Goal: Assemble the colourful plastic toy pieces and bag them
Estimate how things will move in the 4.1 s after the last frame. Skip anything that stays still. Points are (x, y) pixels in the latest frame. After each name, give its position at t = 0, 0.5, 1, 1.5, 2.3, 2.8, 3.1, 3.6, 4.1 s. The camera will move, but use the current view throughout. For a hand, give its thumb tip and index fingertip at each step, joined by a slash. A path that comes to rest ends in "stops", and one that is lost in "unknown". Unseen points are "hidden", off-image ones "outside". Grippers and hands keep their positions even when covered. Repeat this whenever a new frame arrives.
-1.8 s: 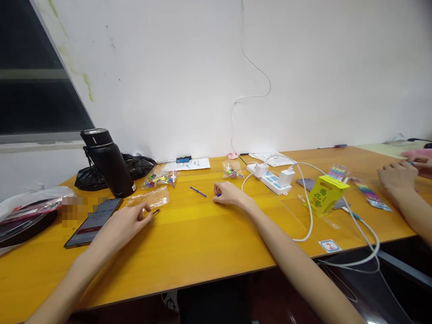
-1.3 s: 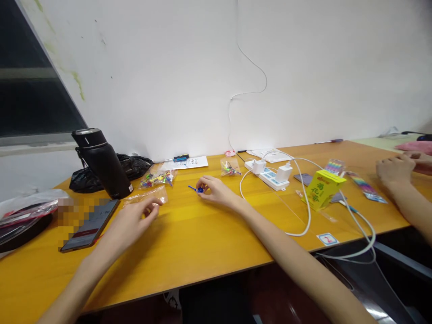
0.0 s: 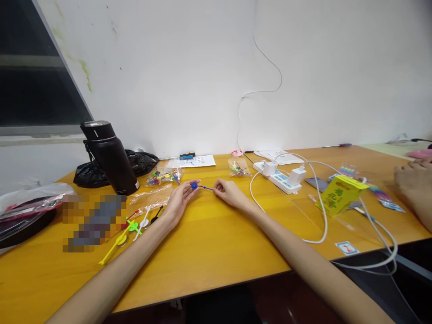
blue plastic arrow stick: (208, 188) (204, 175) (194, 183) (195, 184) stops
left hand: (192, 183)/(197, 181) (191, 183)/(199, 181) (194, 186)/(199, 182) (193, 185)/(199, 181) (199, 187)/(201, 178) (200, 187)/(201, 179) (199, 187)/(200, 180) (198, 186)/(200, 180) (196, 183)/(200, 179)
right hand: (215, 190)/(214, 190) (214, 180)/(213, 180) (206, 188)/(204, 188) (206, 189)/(206, 188) (207, 190)/(206, 186) (207, 191)/(205, 188) (205, 193)/(203, 190) (204, 193)/(202, 191) (202, 199)/(202, 200)

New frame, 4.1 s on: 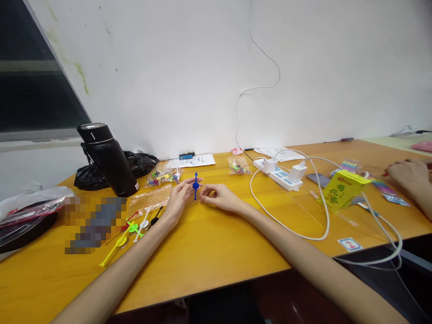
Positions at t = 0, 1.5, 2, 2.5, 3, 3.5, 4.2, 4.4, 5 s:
blue plastic arrow stick: (196, 186) (154, 233) (156, 224) (154, 228) (151, 233) stops
blue round plastic piece: (196, 185) (149, 241) (156, 226) (154, 229) (152, 235) stops
clear empty plastic bag: (150, 198) (150, 198) (150, 198) (150, 198) (150, 198) (150, 198) (150, 198) (141, 199) hidden
left hand: (195, 183)/(199, 178) (158, 235)/(156, 234) (154, 231)/(152, 231) (178, 193)/(179, 192) (200, 202)/(205, 201) (185, 194)/(185, 193) (178, 191)/(177, 194) (177, 190)/(175, 193) (171, 187)/(170, 190)
right hand: (202, 199)/(201, 199) (207, 197)/(204, 197) (207, 197)/(204, 197) (207, 196)/(204, 196) (215, 190)/(211, 189) stops

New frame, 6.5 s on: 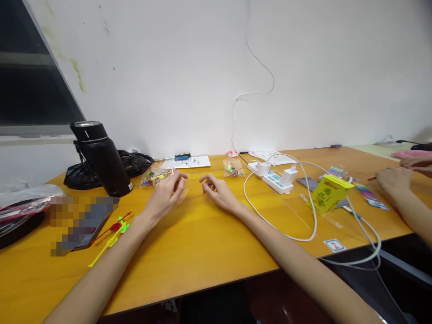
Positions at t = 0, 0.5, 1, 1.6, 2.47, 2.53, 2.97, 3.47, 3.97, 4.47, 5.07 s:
clear empty plastic bag: (179, 193) (185, 193) (186, 196) (189, 191) (183, 192) (181, 193) (165, 199) (155, 195) (160, 186) (172, 185) (172, 187)
black plastic arrow toy: (149, 220) (149, 220) (149, 220) (149, 220) (149, 220) (149, 220) (149, 220) (150, 216) (196, 185) (212, 165) (183, 192)
left hand: (184, 181)/(188, 180) (201, 198)/(204, 179) (200, 206)/(199, 175) (198, 200)/(196, 174) (199, 200)/(197, 174) (200, 200)/(198, 174) (204, 200)/(202, 174) (200, 194)/(194, 169) (198, 193)/(192, 168) (195, 190)/(187, 170) (193, 191)/(188, 172)
right hand: (204, 185)/(200, 183) (201, 186)/(206, 183) (203, 185)/(209, 181) (211, 174)/(209, 180) (197, 203)/(191, 203) (193, 205)/(189, 204) unknown

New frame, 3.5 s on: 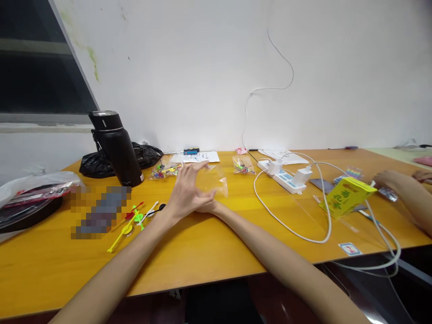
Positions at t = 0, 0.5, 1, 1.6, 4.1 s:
clear empty plastic bag: (212, 184) (210, 180) (204, 178) (204, 179) (212, 172)
black plastic arrow toy: (162, 207) (208, 180) (226, 161) (195, 186) (204, 179)
left hand: (214, 189)/(209, 163) (212, 187)/(207, 162) (207, 185)/(201, 164) (205, 185)/(201, 166) (209, 185)/(200, 161)
right hand: (177, 200)/(176, 194) (214, 171)/(214, 173) (237, 154)/(236, 155) (215, 167)/(208, 169) unknown

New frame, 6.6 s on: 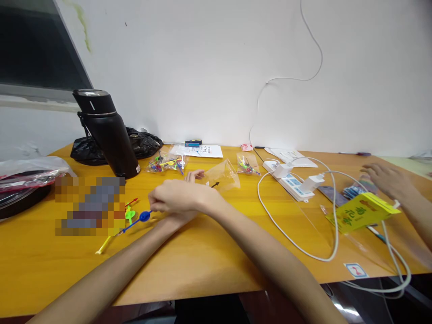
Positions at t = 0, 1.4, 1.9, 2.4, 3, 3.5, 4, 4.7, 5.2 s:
blue plastic arrow stick: (136, 222) hidden (202, 183) (201, 183) (199, 183) (201, 177) hidden hidden hidden
green plastic arrow toy: (130, 214) (130, 214) (125, 215) (158, 196) (227, 150) (198, 182) (200, 183) stops
yellow plastic arrow toy: (108, 241) (108, 241) (108, 241) (108, 241) (108, 241) (108, 241) (108, 241) (124, 215) hidden
right hand: (162, 205)/(158, 213) (178, 162)/(168, 165) (132, 229)/(136, 233) (172, 186)/(163, 193) (238, 142)/(235, 146) (217, 159)/(209, 161) (126, 232)/(128, 236) (109, 254)/(121, 256) (158, 168)/(146, 175)

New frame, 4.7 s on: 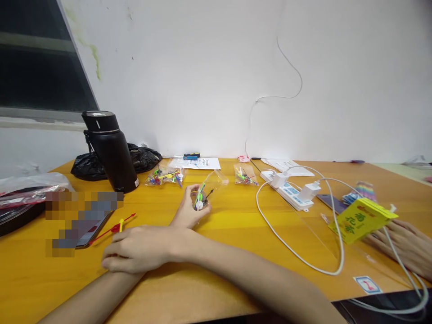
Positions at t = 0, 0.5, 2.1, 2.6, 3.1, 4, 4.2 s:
yellow plastic arrow toy: (121, 228) hidden hidden (205, 197) stops
red plastic arrow toy: (115, 229) (115, 229) (115, 229) (117, 228) (145, 186) (227, 166) (214, 175)
right hand: (102, 272)/(115, 275) (157, 178)/(145, 185) (153, 203)/(145, 206) (136, 230)/(128, 234) (158, 185)/(150, 192) (231, 159)/(227, 162) (222, 169)/(216, 173)

